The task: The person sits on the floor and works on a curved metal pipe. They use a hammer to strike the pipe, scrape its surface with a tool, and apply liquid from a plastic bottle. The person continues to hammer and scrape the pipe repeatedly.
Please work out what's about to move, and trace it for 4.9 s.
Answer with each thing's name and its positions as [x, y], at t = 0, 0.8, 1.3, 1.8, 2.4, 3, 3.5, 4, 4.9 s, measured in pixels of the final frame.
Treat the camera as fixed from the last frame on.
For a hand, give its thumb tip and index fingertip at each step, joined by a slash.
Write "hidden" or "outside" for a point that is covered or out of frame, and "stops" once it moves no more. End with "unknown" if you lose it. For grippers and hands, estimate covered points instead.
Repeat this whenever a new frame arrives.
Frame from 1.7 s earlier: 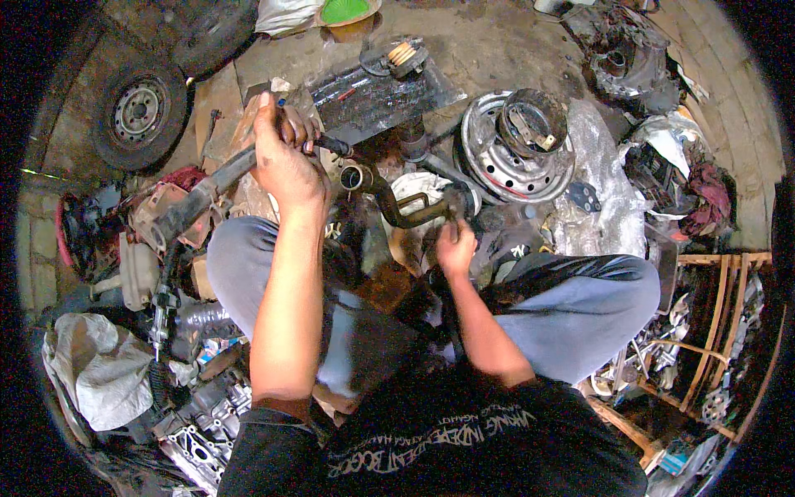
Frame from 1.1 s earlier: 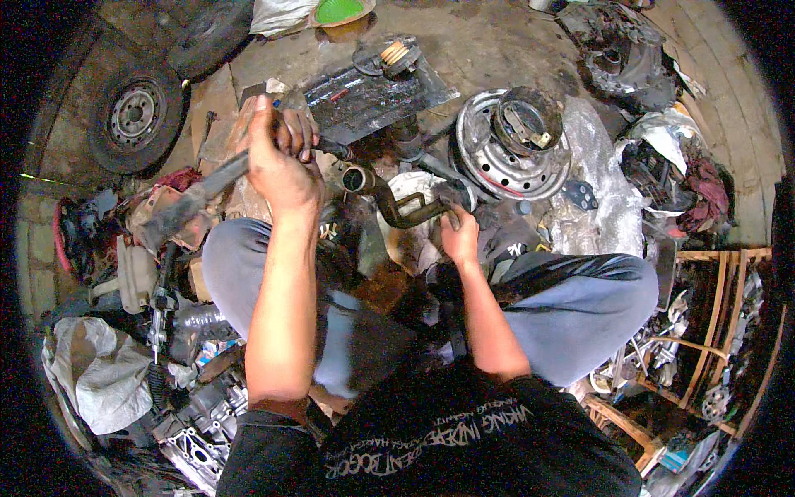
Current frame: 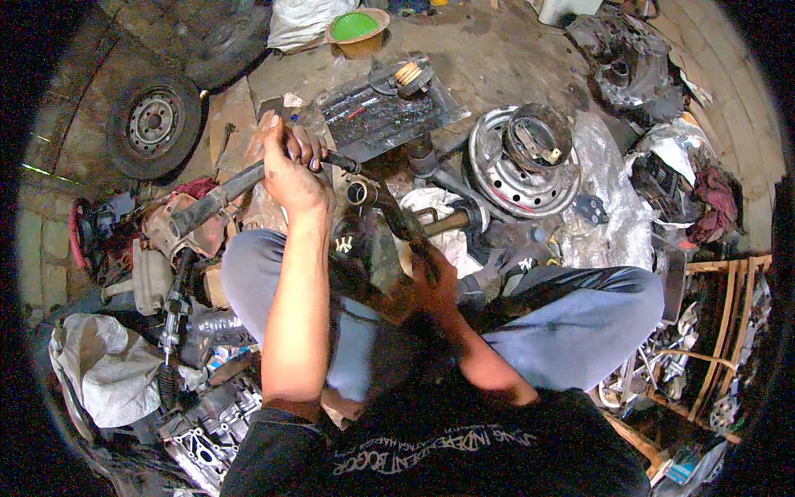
curved metal pipe with rubber hose: [368, 184] [371, 183] [370, 185] [373, 188] [370, 183] [371, 190] [375, 193] [373, 194] [380, 205]
wooden-handled paintbrush: [420, 248] [417, 258] [434, 253] [427, 241] [399, 249] [426, 251] [465, 234] [466, 229] [451, 224]
left hand: [274, 116]/[288, 154] [275, 119]/[292, 136] [271, 121]/[285, 155] [260, 125]/[278, 163] [256, 133]/[272, 165] [251, 132]/[269, 168] [257, 132]/[270, 164] [251, 132]/[270, 168] [244, 166]/[275, 209]
right hand: [420, 256]/[423, 243] [434, 261]/[435, 255] [433, 254]/[437, 248] [421, 249]/[425, 242] [410, 248]/[392, 244] [427, 250]/[428, 245] [451, 239]/[454, 236] [459, 227]/[461, 227] [441, 222]/[446, 221]

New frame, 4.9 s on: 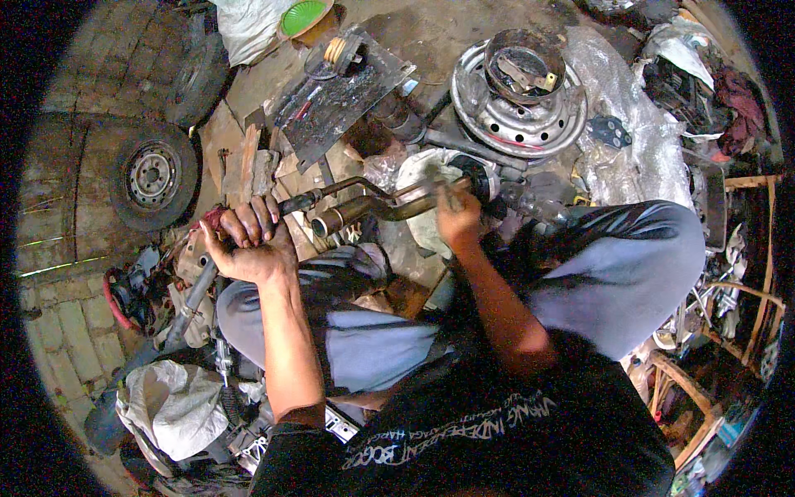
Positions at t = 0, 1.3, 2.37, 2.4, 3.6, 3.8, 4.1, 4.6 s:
curved metal pipe with rubber hose: [340, 205] [338, 223] [334, 214] [334, 215] [346, 207] [342, 208] [345, 206] [331, 216]
wooden-handled paintbrush: [447, 189] [414, 203] [434, 188] [434, 188] [474, 183] [515, 200] [542, 208] [560, 173]
clear plastic bottle: [532, 203] [532, 203] [532, 203] [532, 203] [532, 203] [532, 203] [527, 200] [546, 170]
left hand: [198, 222]/[241, 246] [193, 249]/[235, 251] [202, 215]/[230, 247] [202, 215]/[230, 247] [210, 206]/[231, 241] [211, 201]/[232, 237] [215, 196]/[237, 232] [211, 204]/[240, 234]
right hand: [435, 190]/[442, 186] [412, 200]/[416, 194] [432, 182]/[427, 184] [433, 182]/[429, 183] [467, 185]/[467, 180] [518, 192]/[524, 189] [542, 204]/[544, 203] [563, 175]/[564, 159]

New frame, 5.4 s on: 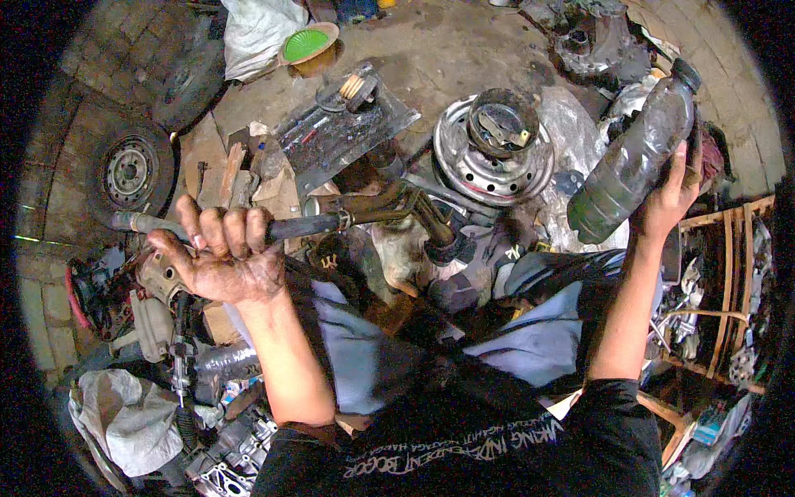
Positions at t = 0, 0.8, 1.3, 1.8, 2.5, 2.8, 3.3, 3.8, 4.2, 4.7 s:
curved metal pipe with rubber hose: [350, 214] [328, 216] [329, 225] [344, 235] [342, 231] [334, 224] stops
wooden-handled paintbrush: hidden [507, 195] [449, 239] [449, 237] [486, 194] [506, 176] [492, 201] [495, 157] [397, 211] [413, 204]
clear plastic bottle: [634, 155] [488, 219] [464, 288] [468, 293] [470, 228] [490, 201] [471, 220] [484, 195] stops
left hand: [149, 235]/[195, 239] [177, 199]/[212, 237] [175, 216]/[212, 256] [185, 228]/[223, 272] [182, 218]/[219, 262] [179, 206]/[215, 255] [185, 196]/[219, 246] [188, 194]/[219, 241] stops
right hand: [681, 143]/[683, 125] [494, 185]/[476, 186] [430, 250]/[438, 249] [425, 255]/[446, 248] [459, 192]/[475, 216] [493, 165]/[502, 182] [482, 195]/[488, 202] [481, 146]/[479, 160] [415, 211]/[418, 213] [422, 218]/[422, 211]

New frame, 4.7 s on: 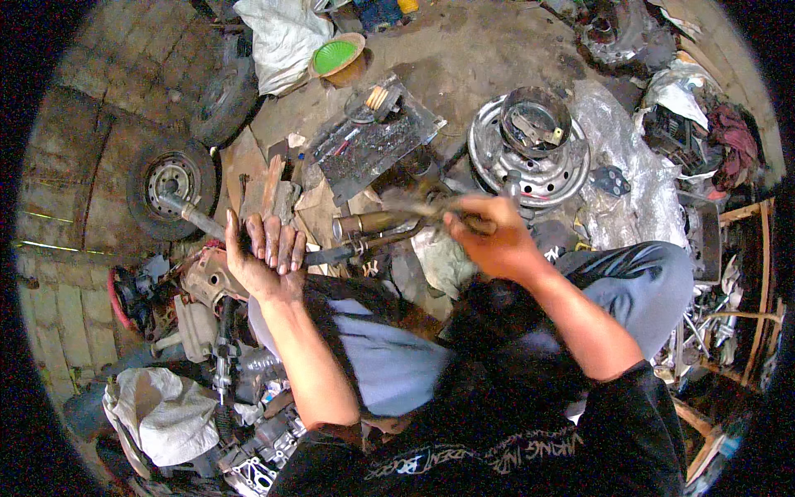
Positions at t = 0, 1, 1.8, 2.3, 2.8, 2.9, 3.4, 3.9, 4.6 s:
curved metal pipe with rubber hose: [359, 234] [357, 236] [362, 238] [360, 248] [360, 246] [359, 246] [314, 248] [302, 235] [309, 245]
wooden-handled paintbrush: [437, 212] [459, 200] [433, 239] [423, 238] [441, 221] [442, 220] [437, 211] [412, 206] [428, 196]
left hand: [225, 214]/[253, 256] [225, 214]/[253, 256] [229, 217]/[258, 259] [229, 224]/[259, 268] [233, 222]/[265, 269] [234, 222]/[267, 271] [252, 212]/[282, 254] [265, 197]/[286, 218] [261, 202]/[284, 241]
right hand: [446, 226]/[447, 219] [468, 220]/[459, 199] [447, 252]/[432, 241] [448, 251]/[441, 237] [454, 226]/[450, 215] [457, 223]/[448, 207] [470, 219]/[460, 208] [435, 216]/[436, 208] [463, 197]/[456, 187]

